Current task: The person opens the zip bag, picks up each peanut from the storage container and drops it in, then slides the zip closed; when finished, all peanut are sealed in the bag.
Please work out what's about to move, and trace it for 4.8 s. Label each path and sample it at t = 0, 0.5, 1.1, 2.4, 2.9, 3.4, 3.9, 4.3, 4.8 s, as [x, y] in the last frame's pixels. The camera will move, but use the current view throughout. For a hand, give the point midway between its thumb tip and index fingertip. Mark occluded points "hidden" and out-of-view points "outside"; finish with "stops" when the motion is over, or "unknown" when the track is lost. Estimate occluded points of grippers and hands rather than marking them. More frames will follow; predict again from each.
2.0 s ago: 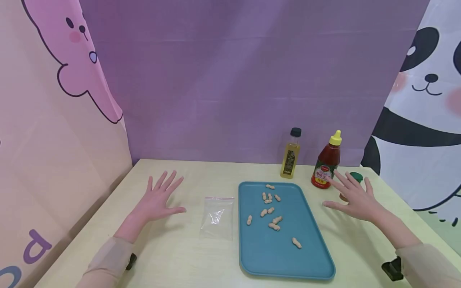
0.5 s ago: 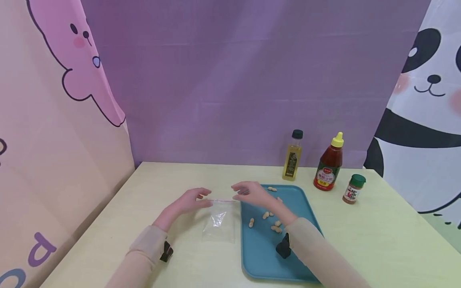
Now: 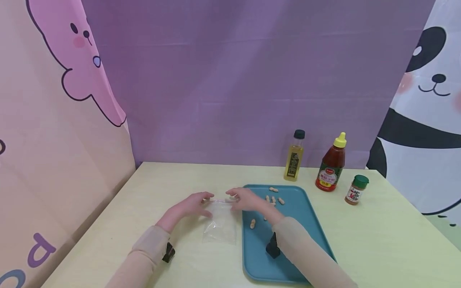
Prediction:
clear plastic zip bag: [220, 221] [220, 224] [212, 219] [220, 210] [221, 211] [222, 207] stops
left hand: [223, 202] [221, 207] [219, 198] [232, 197] [230, 199] [225, 200] [222, 197] [224, 198] [227, 195]

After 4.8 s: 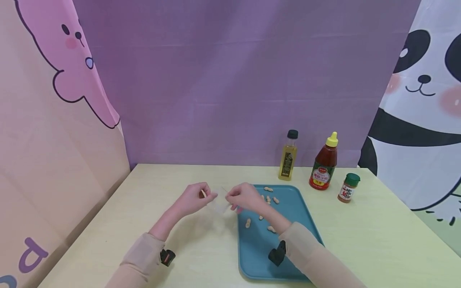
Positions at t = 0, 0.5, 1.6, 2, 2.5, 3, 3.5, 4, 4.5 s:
left hand: [222, 195] [230, 193] [233, 194] [228, 195] stops
right hand: [235, 197] [234, 195] [241, 194] [261, 193] [286, 208] [296, 230] [298, 238] [299, 235] [299, 233]

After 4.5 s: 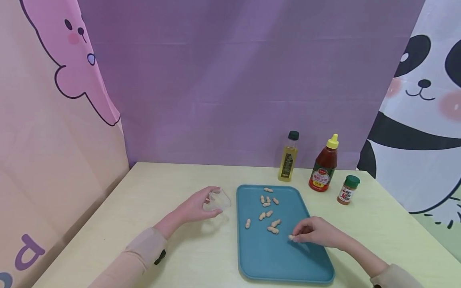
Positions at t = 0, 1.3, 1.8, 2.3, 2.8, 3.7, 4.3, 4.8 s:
peanut in shell: [292, 238] [245, 200] [231, 201] [228, 201] hidden hidden hidden hidden
right hand: [299, 233] [253, 199] [239, 198] [236, 198] [245, 198] [278, 208] [282, 219] [280, 218]

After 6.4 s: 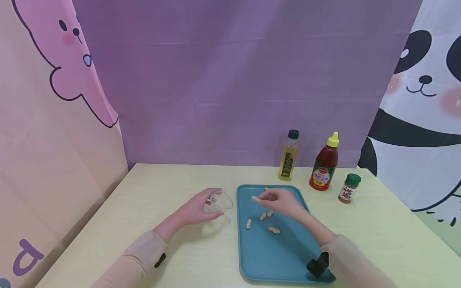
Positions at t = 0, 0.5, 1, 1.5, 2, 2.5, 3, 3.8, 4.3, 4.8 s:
peanut in shell: [256, 198] [237, 199] [226, 200] hidden hidden hidden hidden hidden hidden hidden
right hand: [266, 200] [247, 200] [237, 200] [237, 200] [243, 200] [262, 204] [274, 214] [276, 224] [274, 220] [274, 224]

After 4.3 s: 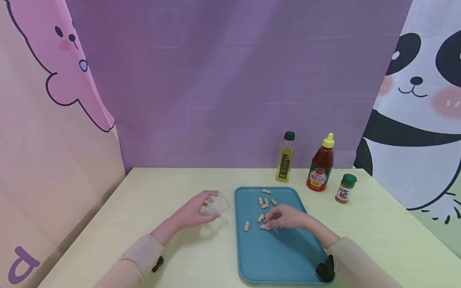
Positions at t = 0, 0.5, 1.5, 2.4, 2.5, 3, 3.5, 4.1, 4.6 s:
peanut in shell: [264, 226] [264, 229] [248, 212] [223, 205] [222, 205] hidden hidden hidden hidden
right hand: [272, 221] [272, 226] [257, 211] [234, 202] [233, 202] [237, 202] [247, 208] [253, 219] [256, 226]

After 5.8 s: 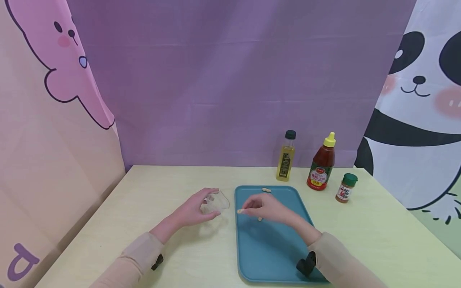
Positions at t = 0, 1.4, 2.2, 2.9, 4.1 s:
right hand: [250, 210] [235, 201] [255, 198] [270, 203] [276, 213]

